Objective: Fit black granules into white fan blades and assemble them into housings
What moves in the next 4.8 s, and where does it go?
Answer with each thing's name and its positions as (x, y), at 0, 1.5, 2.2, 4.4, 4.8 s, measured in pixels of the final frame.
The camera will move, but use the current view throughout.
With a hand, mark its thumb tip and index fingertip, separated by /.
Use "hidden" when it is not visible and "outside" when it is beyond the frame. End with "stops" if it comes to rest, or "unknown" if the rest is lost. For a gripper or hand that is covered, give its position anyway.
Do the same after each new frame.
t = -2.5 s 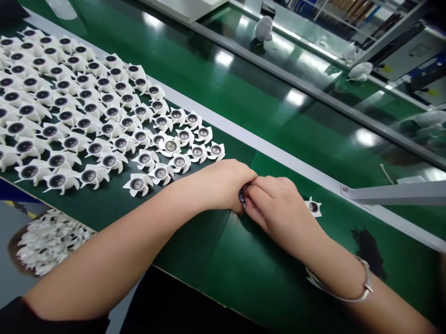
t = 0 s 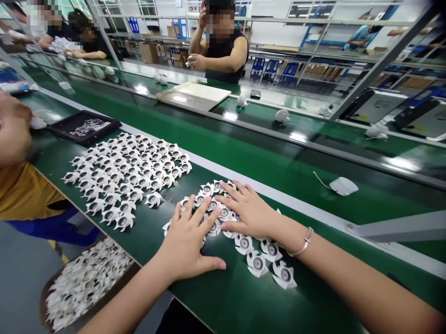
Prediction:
bunch of white fan blades: (208, 209) (262, 250) (254, 255) (248, 260) (248, 260)
white round housing with wire: (344, 186) (367, 203) (353, 246) (229, 146) (229, 146)
white round housing with wire: hidden outside outside outside (322, 210)
left hand: (225, 268)/(220, 211) (291, 259)/(317, 229) (309, 258)/(314, 229) (302, 249)/(303, 224) (295, 233)/(284, 215)
right hand: (221, 230)/(215, 199) (337, 205)/(339, 196) (330, 261)/(340, 255) (407, 258)/(422, 239) (307, 231)/(310, 222)

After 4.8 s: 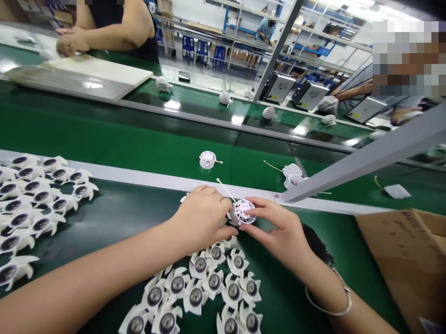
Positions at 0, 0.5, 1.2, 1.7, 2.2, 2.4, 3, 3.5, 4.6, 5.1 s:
white round housing with wire: (244, 212) (238, 204) (50, 154) stops
white round housing with wire: (294, 182) (294, 182) (258, 179) (227, 206) (210, 207) (208, 205) (91, 156) stops
white round housing with wire: (291, 171) (291, 171) (291, 171) (291, 171) (291, 171) (291, 171) (233, 149) (230, 199) (232, 166) (203, 161)
white round housing with wire: hidden (250, 178) (250, 178) (250, 178) (250, 178) (250, 178) (250, 178) (250, 178) (194, 168) (226, 192)
left hand: (234, 231)/(223, 214) (232, 228)/(232, 207) (211, 221)/(210, 225) (216, 201)/(213, 200) (220, 199)/(225, 202) (211, 198)/(207, 190) (209, 207)/(208, 212) (211, 187)/(211, 191) (202, 176)/(198, 159) (193, 204)/(196, 183)
right hand: (244, 224)/(244, 215) (240, 215)/(239, 209) (274, 181)/(263, 180) (243, 209)/(245, 196) (228, 217)/(227, 213) (225, 205)/(226, 202) (236, 160)/(233, 148) (233, 202)/(243, 195) (233, 175)/(237, 164) (235, 185)/(232, 185)

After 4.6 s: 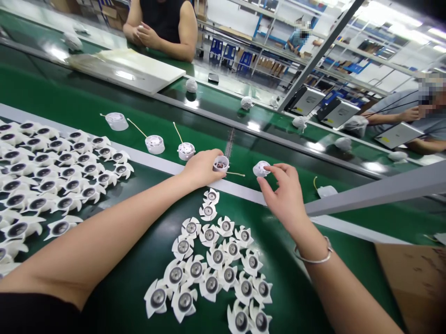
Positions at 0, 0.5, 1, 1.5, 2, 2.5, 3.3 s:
white round housing with wire: (261, 169) (77, 105) stops
white round housing with wire: (221, 164) (255, 193) (242, 197) (242, 197) (111, 126) stops
white round housing with wire: (327, 193) (327, 193) (327, 193) (327, 193) (327, 193) (293, 175) (249, 198)
white fan blade: (211, 196) (211, 197) (237, 203) hidden hidden hidden hidden
white fan blade: (208, 212) (208, 212) (208, 212) (208, 212) (208, 212) (227, 202) hidden
left hand: (227, 173)/(225, 157) (220, 197)/(222, 179) (240, 176)/(232, 177) (240, 191)/(235, 191) (236, 171)/(231, 165) (232, 205)/(227, 193) (240, 197)/(233, 192)
right hand: (259, 177)/(263, 168) (266, 187)/(261, 186) (246, 207)/(246, 203) (242, 207)/(236, 204) (259, 183)/(253, 177) (282, 183)/(289, 167) (238, 209)/(238, 203)

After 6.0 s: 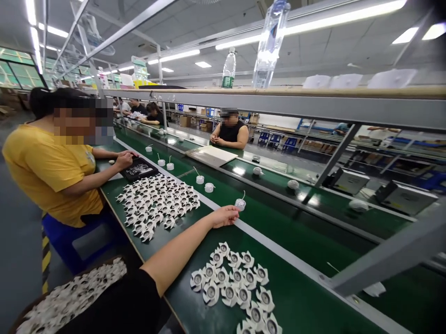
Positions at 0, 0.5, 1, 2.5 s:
white round housing with wire: (373, 289) (373, 289) (373, 289) (256, 233)
left hand: (241, 213)/(239, 212) (204, 236)/(202, 230) (210, 242)/(207, 241) (253, 240)/(256, 236)

